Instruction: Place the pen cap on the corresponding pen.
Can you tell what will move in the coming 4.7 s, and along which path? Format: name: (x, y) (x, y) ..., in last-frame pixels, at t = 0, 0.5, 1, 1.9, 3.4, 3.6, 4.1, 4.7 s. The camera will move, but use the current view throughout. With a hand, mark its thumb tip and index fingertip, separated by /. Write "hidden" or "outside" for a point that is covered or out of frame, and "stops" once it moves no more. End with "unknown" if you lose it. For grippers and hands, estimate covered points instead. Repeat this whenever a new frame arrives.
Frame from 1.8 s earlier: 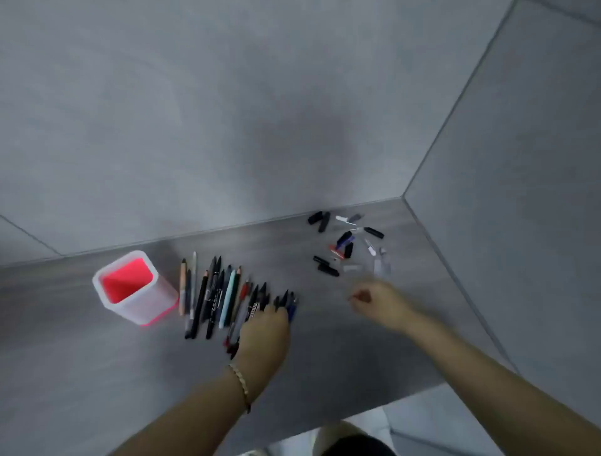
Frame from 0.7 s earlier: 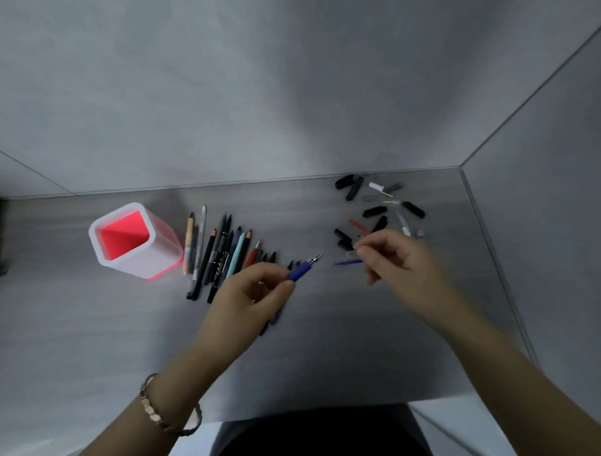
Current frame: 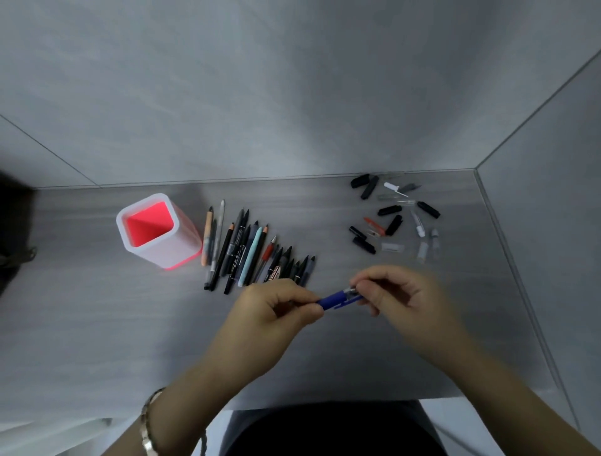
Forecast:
blue ballpoint pen: (313, 306) (287, 218) (289, 207) stops
clear cap with blue clip: (350, 297) (314, 203) (318, 190) stops
translucent gel pen with dark ink: (308, 271) (308, 271) (328, 245) (332, 261) (356, 299) (354, 303) (350, 306) (329, 296)
frosted translucent pen cap: (393, 247) (393, 247) (393, 247) (389, 259) (407, 263) (394, 270) (386, 278) (366, 292)
left hand: (322, 308)/(329, 316) (287, 217)/(290, 212) (314, 284)/(304, 281) (312, 282)/(315, 290) (340, 307)/(353, 306) (338, 308)/(354, 307) (341, 306)/(353, 309) (323, 298)/(322, 298)
right hand: (353, 285)/(348, 286) (371, 274)/(365, 269) (388, 284)/(382, 281) (389, 262)/(385, 255) (412, 261)/(421, 248) (397, 270)/(403, 255) (380, 283)/(390, 271) (361, 287)/(373, 279)

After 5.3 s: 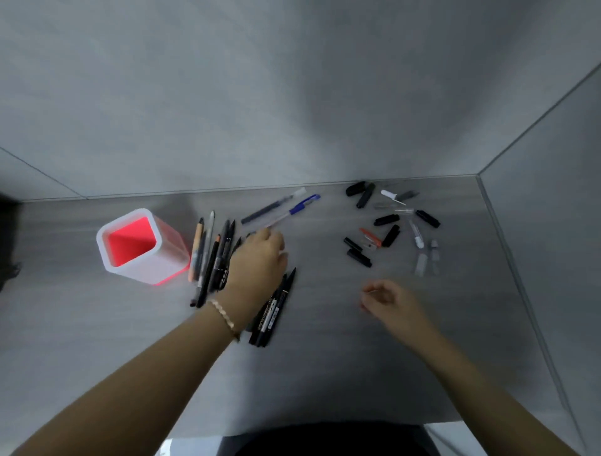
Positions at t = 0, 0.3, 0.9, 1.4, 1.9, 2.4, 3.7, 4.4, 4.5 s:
slim black marker with silver ring: (277, 308) (288, 298) (293, 332) (280, 438) hidden (274, 388) (318, 336) (291, 398) (297, 396)
black clip cap: (360, 258) (360, 258) (364, 272) (364, 299) (359, 313) (387, 286) hidden (367, 275) (367, 275)
black clip cap: (391, 236) (391, 236) (391, 236) (391, 236) (391, 236) (391, 236) (382, 269) (362, 308) (361, 313)
left hand: (281, 250)/(276, 246) (287, 301)/(274, 298) (296, 313)/(303, 314) (303, 344)/(315, 334) (300, 351)/(306, 321) (287, 319)/(293, 327) (319, 313)/(327, 316) (319, 324)/(328, 338) (329, 336)/(330, 345)
right hand: (359, 297)/(360, 294) (371, 275)/(370, 266) (370, 267)/(359, 266) (374, 290)/(366, 291) (359, 309)/(350, 305) (393, 281)/(385, 282) (382, 271)/(381, 239) (359, 307)/(354, 283) (360, 311)/(354, 285)

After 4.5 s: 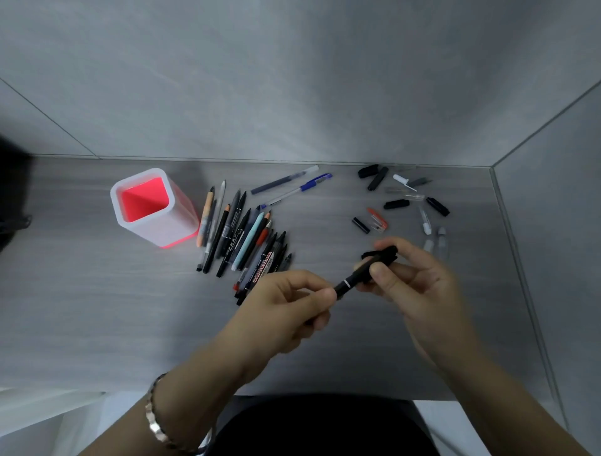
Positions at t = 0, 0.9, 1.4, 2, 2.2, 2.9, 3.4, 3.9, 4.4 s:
slim black marker with silver ring: (335, 292) (335, 229) (336, 210) (351, 216) (348, 221) (347, 228) (343, 246) (282, 174) (285, 177)
black clip cap: (380, 261) (414, 237) (406, 249) stops
black clip cap: (396, 204) (396, 204) (393, 204) (399, 194) (400, 195) (376, 213) (359, 234) (306, 170) (309, 173)
thick black whiteboard marker: (262, 267) (262, 267) (262, 267) (262, 267) (262, 267) (262, 267) (262, 267) (262, 267) (283, 250)
left hand: (337, 297)/(338, 305) (325, 241)/(334, 248) (327, 229)/(329, 227) (339, 244)/(344, 238) (339, 245)/(346, 240) (343, 248)/(348, 248) (335, 266)/(342, 273) (266, 204)/(268, 187) (284, 259)/(267, 260)
right hand: (373, 270)/(367, 248) (405, 243)/(406, 233) (402, 204)/(393, 198) (396, 196)/(401, 176) (405, 195)/(402, 178) (381, 224)/(373, 203) (354, 237)/(360, 218) (346, 265)/(346, 253) (391, 273)/(387, 267)

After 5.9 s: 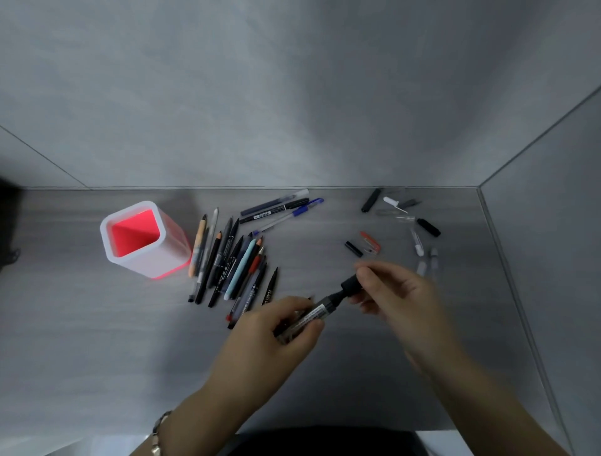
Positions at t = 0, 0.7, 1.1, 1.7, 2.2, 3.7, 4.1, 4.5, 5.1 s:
thick black whiteboard marker: (307, 320) (350, 328) (351, 333) (287, 209) (287, 228) stops
wide black marker cap: (353, 284) (374, 317) (368, 317) (310, 200) (316, 224) stops
gray rollerball pen: (273, 316) (273, 316) (273, 316) (273, 316) (296, 321) (302, 273) (303, 315) (303, 329) (327, 341)
long dark gray pen cap: (371, 199) (371, 199) (371, 199) (371, 199) (371, 199) (382, 215) (364, 267) (356, 284) (353, 307)
left hand: (324, 323)/(329, 320) (354, 327)/(356, 328) (360, 325)/(359, 333) (288, 215)/(286, 202) (303, 325)/(290, 316) (304, 277)/(309, 268) (310, 316)/(319, 312) (309, 330)/(317, 326) (339, 342)/(338, 356)
right hand: (358, 272)/(352, 267) (382, 289)/(373, 316) (378, 286)/(370, 312) (387, 294)/(379, 293) (375, 309)/(371, 311) (398, 209)/(387, 203) (379, 258)/(367, 250) (364, 275)/(356, 265) (357, 307)/(349, 275)

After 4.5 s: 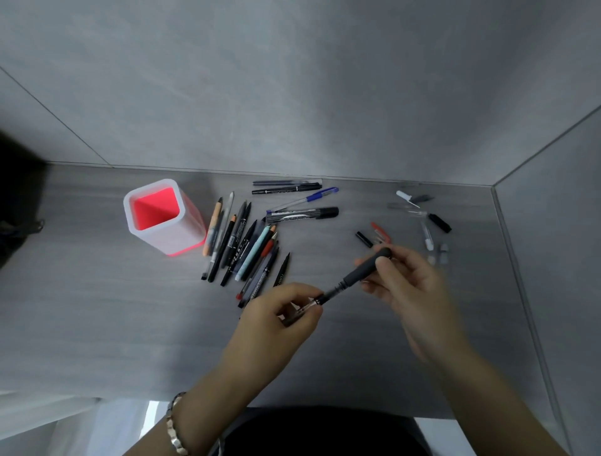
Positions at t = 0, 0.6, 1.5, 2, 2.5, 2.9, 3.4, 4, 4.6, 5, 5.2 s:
gray rollerball pen: (316, 303) (340, 312) (278, 185) stops
long dark gray pen cap: (367, 267) (364, 287) (298, 194) stops
thin black brush pen: (281, 273) (281, 273) (285, 281) (299, 273) (297, 287) (310, 302) (314, 311) (327, 315) (277, 192) (264, 188) (264, 188)
narrow black pen cap: (363, 240) (363, 240) (363, 240) (363, 238) (369, 270) (379, 278) (368, 288) (369, 300) (297, 181) (289, 176) (289, 176)
slim black marker with silver ring: (264, 277) (264, 277) (264, 277) (264, 277) (264, 277) (264, 277) (264, 277) (264, 277) (264, 277) (273, 287) (293, 282)
left hand: (320, 307)/(329, 301) (350, 316)/(348, 328) (287, 285)/(274, 288) (297, 280)/(294, 288) (292, 297)/(294, 306) (301, 310)/(305, 315) (307, 322)/(308, 316) (318, 316)/(324, 329) (267, 228)/(271, 210) (269, 286)/(257, 287) (290, 287)/(282, 298)
right hand: (376, 258)/(370, 248) (371, 283)/(364, 253) (383, 313)/(375, 305) (365, 239)/(369, 230) (370, 278)/(357, 258) (371, 279)/(375, 271) (357, 288)/(353, 288) (355, 308)/(346, 299) (368, 288)/(361, 282) (379, 307)/(374, 304) (390, 279)/(383, 270)

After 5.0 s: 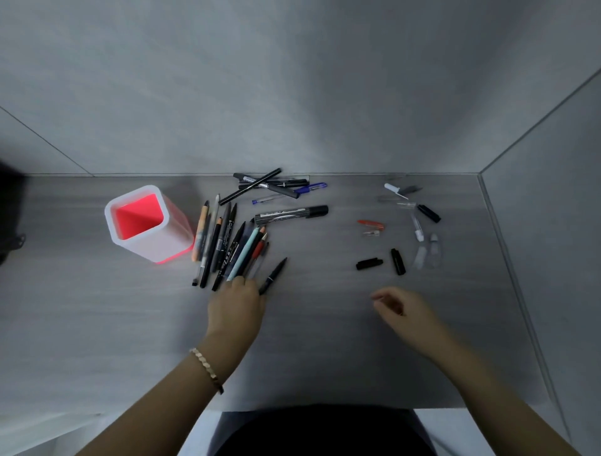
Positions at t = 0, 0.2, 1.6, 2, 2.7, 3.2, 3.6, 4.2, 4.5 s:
black clip cap: (369, 263) (369, 263) hidden hidden (424, 262) (401, 288) (410, 269) (390, 273) (392, 275)
slim black marker with silver ring: (261, 290) (279, 285) (321, 305) (357, 247) (353, 277) (336, 311) (318, 300) (343, 309) (346, 319)
black clip cap: (429, 212) (429, 212) (429, 212) (428, 212) (392, 249) (362, 279) (374, 259) hidden hidden
left hand: (261, 288)/(249, 290) (282, 288)/(274, 300) (299, 307)/(304, 307) (313, 269)/(320, 271) (318, 297)/(331, 298) (325, 308)/(334, 311) (311, 294)/(315, 294) (326, 308)/(334, 309) (328, 316)/(335, 317)
right hand: (372, 301)/(368, 299) (382, 273)/(375, 264) (405, 255)/(410, 270) (424, 216)/(430, 213) (390, 251)/(394, 230) (359, 279)/(358, 261) (372, 258)/(371, 248) (395, 258)/(385, 245) (406, 262)/(387, 243)

